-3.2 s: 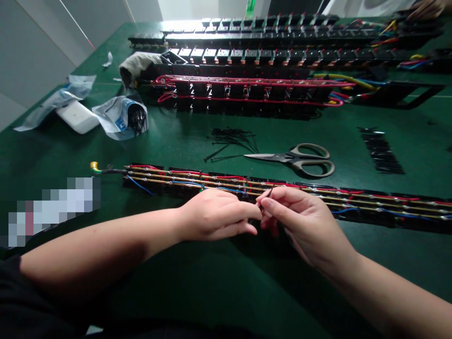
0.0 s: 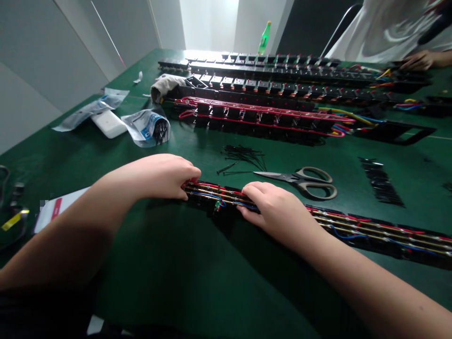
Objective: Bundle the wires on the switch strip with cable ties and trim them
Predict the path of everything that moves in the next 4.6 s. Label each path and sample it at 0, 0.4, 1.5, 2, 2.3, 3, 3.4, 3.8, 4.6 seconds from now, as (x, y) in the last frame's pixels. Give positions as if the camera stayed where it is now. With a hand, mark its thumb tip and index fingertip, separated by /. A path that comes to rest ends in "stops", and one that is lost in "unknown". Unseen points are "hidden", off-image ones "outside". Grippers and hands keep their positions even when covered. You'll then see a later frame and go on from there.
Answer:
long black switch strip with wires: (311, 219) (316, 216) (355, 238) (350, 230) (336, 227) (282, 211) stops
black cable tie: hidden hidden hidden hidden hidden (218, 172) (220, 167) (211, 181) (210, 174)
left hand: (186, 192)/(187, 188) (210, 199)/(214, 193) (198, 188)/(189, 189) (189, 194)/(189, 190) (192, 197)/(193, 188) (194, 190)/(194, 181) stops
right hand: (243, 205)/(244, 199) (271, 212)/(272, 209) (239, 216)/(242, 202) (239, 207)/(240, 194) (240, 173)/(236, 170) (220, 170)/(218, 174) (219, 165)/(217, 168) (215, 179)/(212, 177) (211, 177)/(205, 167)

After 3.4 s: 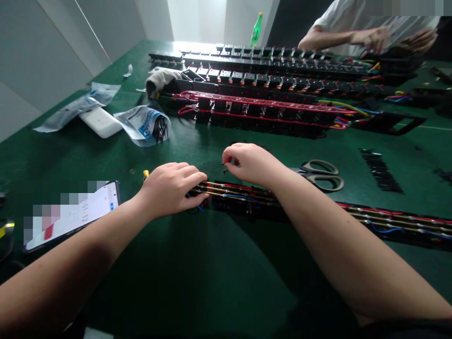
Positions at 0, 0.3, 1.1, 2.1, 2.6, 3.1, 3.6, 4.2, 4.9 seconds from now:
black cable tie: (229, 165) (228, 181) (226, 174) (225, 178) (221, 185) (215, 190) (212, 187) (211, 172) (215, 180)
left hand: (206, 192)/(203, 181) (209, 194)/(203, 181) (207, 192)/(202, 180) (208, 192)/(203, 181) (208, 192)/(204, 181) (209, 192)/(203, 180) (212, 193)/(208, 178) (210, 173)/(219, 160) (208, 177)/(215, 176)
right hand: (228, 163)/(226, 166) (232, 179)/(229, 177) (227, 177)/(220, 166) (229, 180)/(225, 179) (228, 183)/(229, 186) (219, 193)/(226, 200) (216, 193)/(223, 200) (217, 191)/(221, 197) (222, 176)/(224, 177)

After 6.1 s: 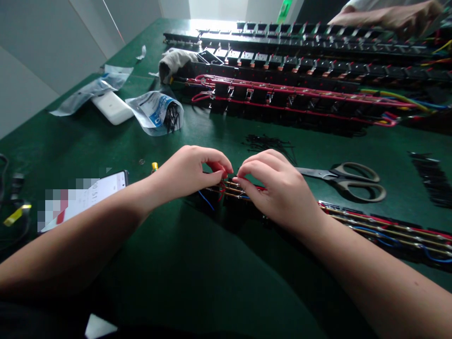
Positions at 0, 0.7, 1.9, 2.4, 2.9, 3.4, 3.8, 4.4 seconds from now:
left hand: (221, 173)/(230, 173) (221, 174)/(231, 175) (220, 177)/(229, 180) (222, 178)/(229, 182) (219, 176)/(224, 179) (229, 177)/(226, 178) (222, 179)/(224, 180) (223, 179)/(223, 183)
right hand: (239, 177)/(240, 178) (237, 177)/(236, 177) (252, 159)/(246, 164) (238, 174)/(234, 178) (235, 176)/(231, 178) (230, 180)/(229, 178) (232, 183)/(231, 187) (231, 182)/(233, 184)

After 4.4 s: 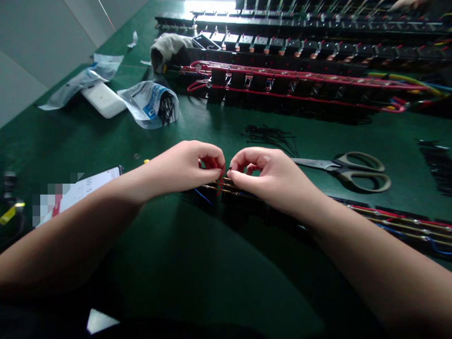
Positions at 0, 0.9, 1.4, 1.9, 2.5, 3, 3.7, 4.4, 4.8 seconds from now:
black cable tie: (227, 171) (218, 176) (215, 174) (220, 173) (223, 168) stops
left hand: (220, 172)/(221, 176) (209, 172)/(210, 174) (216, 164)/(207, 172) (220, 170)/(218, 176) (220, 167)/(220, 168) (220, 167)/(221, 169) (220, 166)/(220, 163) (227, 170)/(226, 167) (226, 170)/(226, 170)
right hand: (228, 174)/(230, 177) (237, 180)/(229, 186) (222, 197)/(224, 201) (219, 192)/(221, 197) (227, 167)/(226, 170) (225, 169)/(226, 170) (225, 168)/(224, 169) (232, 169)/(229, 173) (234, 169)/(230, 175)

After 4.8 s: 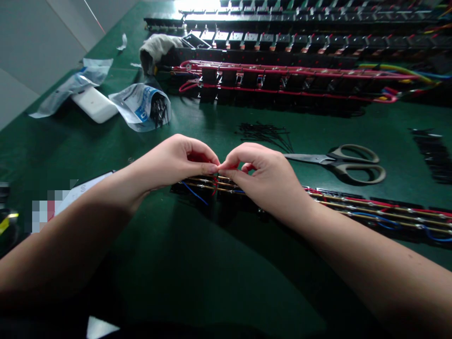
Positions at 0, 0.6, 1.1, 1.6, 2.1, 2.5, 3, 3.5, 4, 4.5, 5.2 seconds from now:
black cable tie: (218, 169) (218, 169) (218, 170) (220, 170) (221, 168) (221, 167) (218, 157) (215, 157) (216, 159) (214, 161) (219, 162)
black cable tie: hidden hidden hidden hidden hidden hidden (242, 154) (242, 154) (241, 156) (239, 156) (230, 158)
left hand: (219, 169)/(220, 170) (219, 171)/(219, 171) (218, 173)/(220, 176) (216, 172)/(214, 175) (212, 174)/(210, 177) (212, 174)/(210, 180) (220, 167)/(216, 166) (218, 165)/(214, 165) (218, 166)/(213, 168) (216, 161)/(213, 162) (234, 168)/(221, 178)
right hand: (227, 168)/(224, 174) (226, 168)/(222, 173) (226, 170)/(222, 175) (226, 166)/(224, 170) (229, 160)/(227, 163) (230, 156)/(229, 160) (253, 133)/(242, 126) (257, 152)/(251, 156) (249, 161)/(247, 163) (245, 153)/(240, 156) (227, 149)/(235, 146)

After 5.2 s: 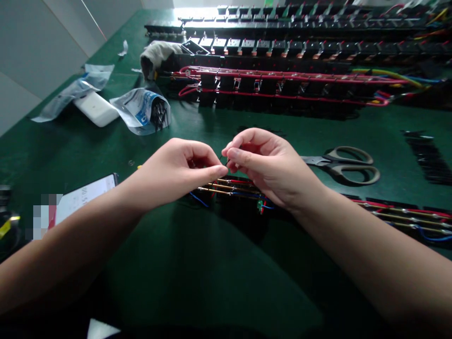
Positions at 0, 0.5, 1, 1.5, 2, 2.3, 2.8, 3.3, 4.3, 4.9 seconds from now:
black cable tie: (227, 161) (221, 168) (220, 169) (218, 174) (221, 171) (217, 178) (221, 181) (226, 180) (213, 183) (213, 184)
left hand: (232, 170)/(220, 180) (204, 195)/(197, 189) (201, 188)/(196, 184) (205, 188)/(199, 191) (201, 187)/(195, 193) (200, 186)/(197, 192) (202, 199)/(198, 211) (207, 202)/(201, 212) (212, 185)/(202, 191) (214, 188)/(203, 193)
right hand: (225, 152)/(233, 149) (225, 152)/(236, 148) (222, 158)/(235, 158) (216, 171)/(229, 171) (225, 159)/(239, 163) (217, 176)/(221, 180) (222, 179)/(220, 185) (222, 179)/(219, 183) (215, 180)/(211, 181) (214, 179)/(211, 180)

